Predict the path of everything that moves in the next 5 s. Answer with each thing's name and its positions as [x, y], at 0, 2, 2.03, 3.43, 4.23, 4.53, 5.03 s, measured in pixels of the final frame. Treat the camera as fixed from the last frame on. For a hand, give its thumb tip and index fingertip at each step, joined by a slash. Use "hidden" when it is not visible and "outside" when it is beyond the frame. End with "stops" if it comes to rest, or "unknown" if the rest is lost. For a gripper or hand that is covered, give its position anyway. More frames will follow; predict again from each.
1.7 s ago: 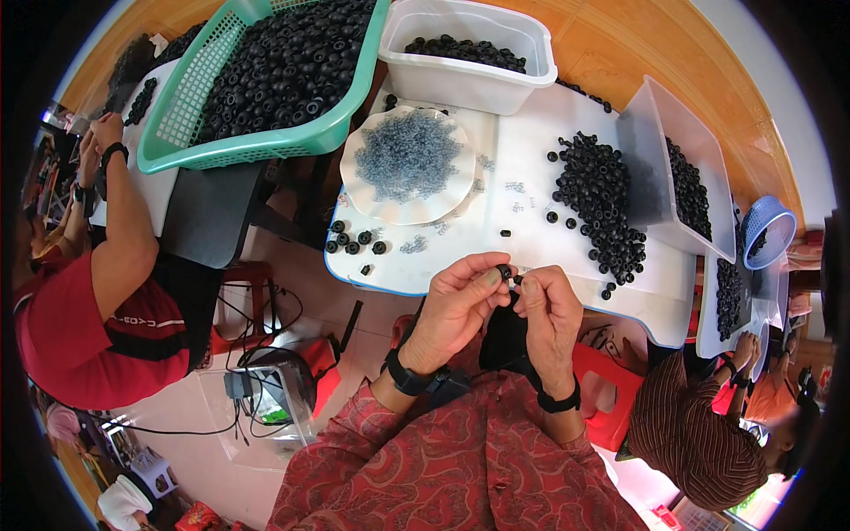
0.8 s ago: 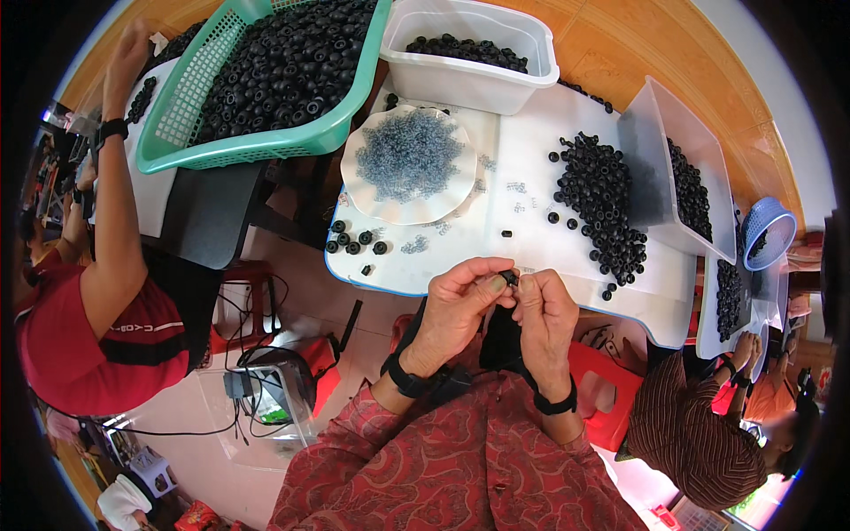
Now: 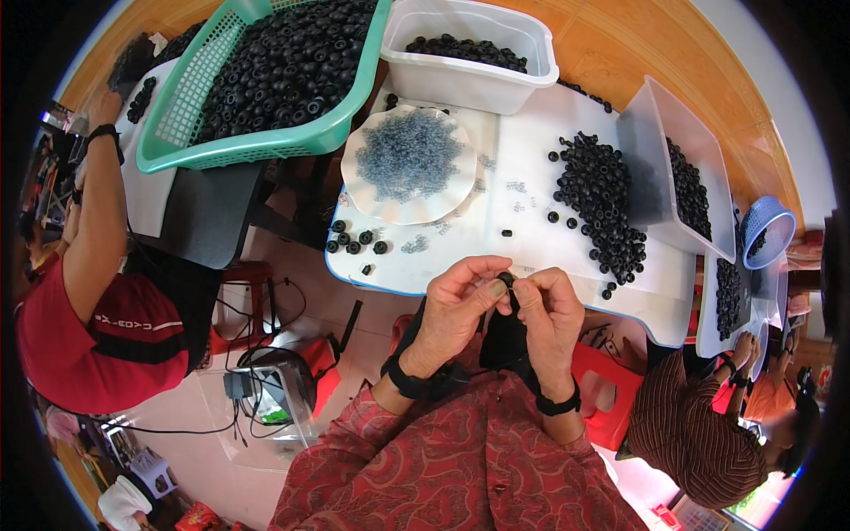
left hand: [499, 286]/[506, 265] [494, 286]/[502, 264] [495, 287]/[503, 264] [493, 294]/[498, 270] [478, 284]/[492, 260] stops
right hand: [520, 282]/[522, 290] [513, 290]/[515, 273] [513, 290]/[516, 273] [509, 290]/[510, 279] stops

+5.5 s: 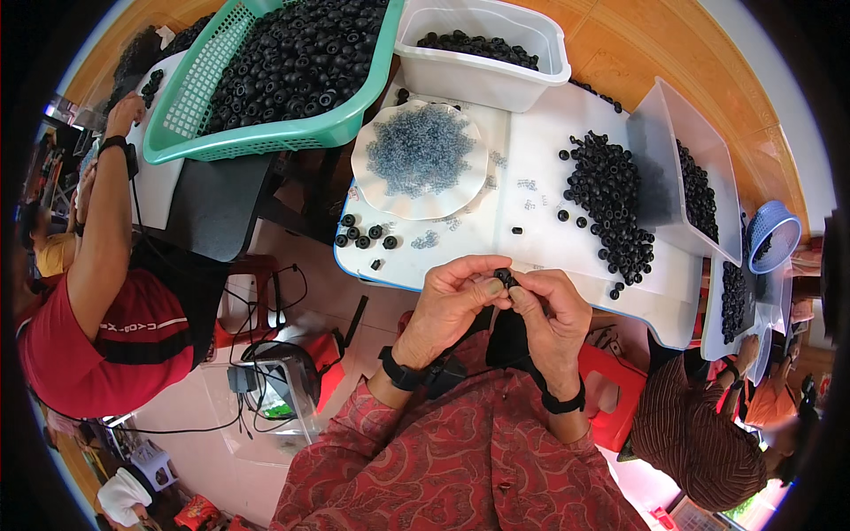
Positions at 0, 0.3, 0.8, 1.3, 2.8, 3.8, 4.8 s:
small black plastic wheel: [503, 277] [503, 280] [503, 281] [506, 260] hidden hidden hidden
left hand: [494, 284]/[505, 259] [498, 291]/[506, 265] [499, 291]/[508, 270] [502, 267]/[511, 252] [513, 265]/[520, 249] [505, 256]/[516, 244] [506, 259]/[515, 247]
right hand: [517, 289]/[519, 276] [518, 289]/[519, 278] [515, 287]/[516, 279] [516, 266]/[516, 255] [522, 250]/[521, 229] [517, 254]/[523, 253] [513, 252]/[521, 254]

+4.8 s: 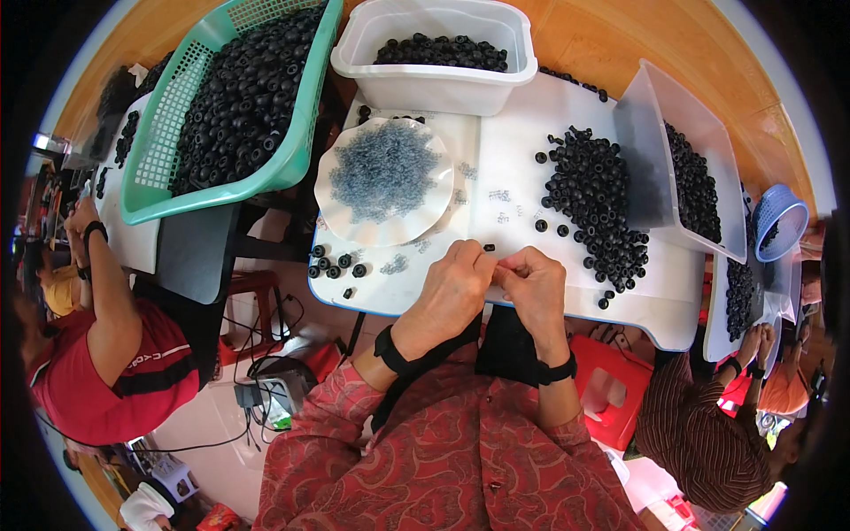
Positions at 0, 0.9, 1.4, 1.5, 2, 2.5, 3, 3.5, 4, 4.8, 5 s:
small black plastic wheel: hidden hidden [493, 269] [491, 269] [493, 267] [495, 265] [493, 266] [492, 267] [484, 274] [486, 303] [485, 306]
left hand: [483, 275]/[491, 263] [486, 276]/[492, 261] [488, 275]/[494, 262] [487, 274]/[493, 261] [486, 278]/[494, 264] [488, 274]/[494, 262] [488, 273]/[494, 258] [485, 272]/[493, 258] [484, 284]/[486, 265] [486, 317]/[488, 287] [485, 320]/[488, 289]
right hand: [492, 267]/[500, 268] [491, 266]/[500, 269] [499, 268]/[502, 271] [499, 267]/[501, 268] [496, 269]/[502, 271] [506, 263]/[505, 259] [506, 269]/[504, 256] [500, 271]/[503, 250] [504, 282]/[507, 259] [502, 309]/[508, 282] [500, 312]/[507, 284]

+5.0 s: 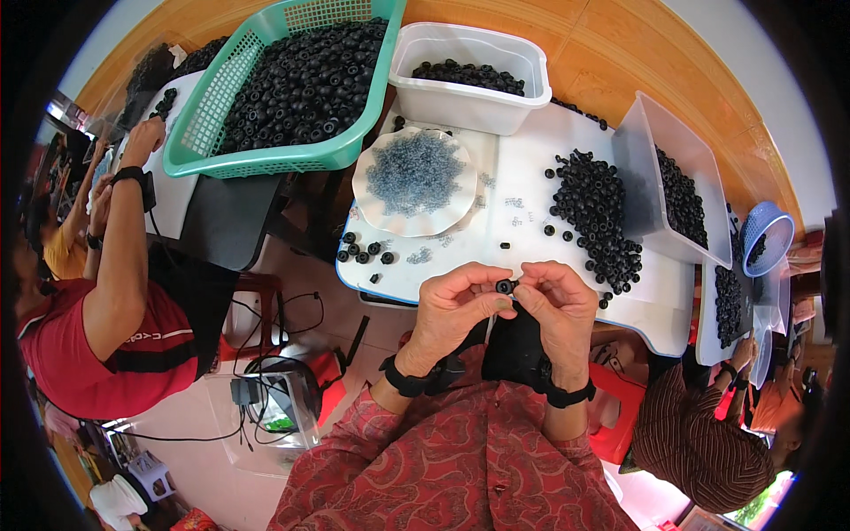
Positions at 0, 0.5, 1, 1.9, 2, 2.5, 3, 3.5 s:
left hand: [504, 300]/[507, 273] [496, 297]/[512, 277] [490, 291]/[497, 272] [486, 296]/[497, 259] [489, 309]/[499, 260] [497, 329]/[506, 272] [502, 314]/[513, 275] [496, 296]/[504, 268]
right hand: [518, 292]/[525, 267] [512, 301]/[521, 274] [499, 303]/[508, 271] [494, 307]/[501, 273] [496, 305]/[504, 275] [492, 309]/[506, 287] [508, 296]/[519, 281] [511, 291]/[509, 275]

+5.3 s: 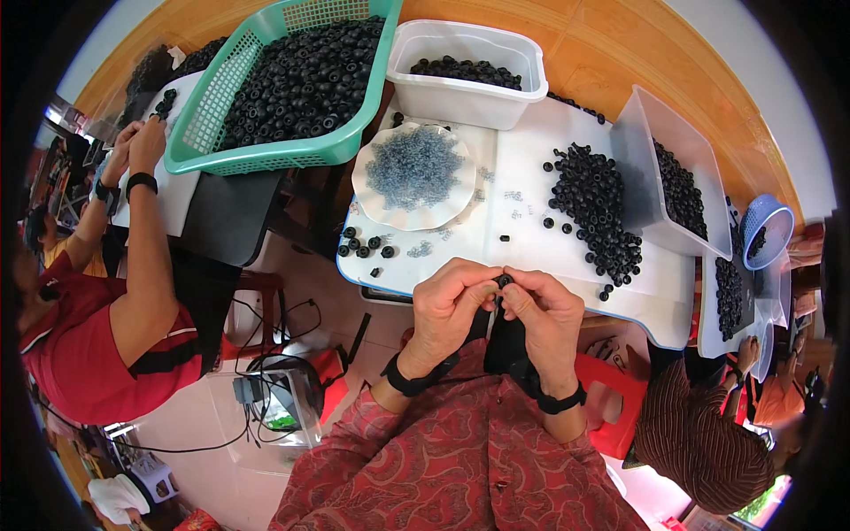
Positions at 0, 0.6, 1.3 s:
left hand: [490, 280]/[497, 270] [499, 287]/[517, 268] [500, 296]/[503, 275]
right hand: [508, 289]/[505, 271] [521, 291]/[522, 279] [520, 292]/[516, 285]

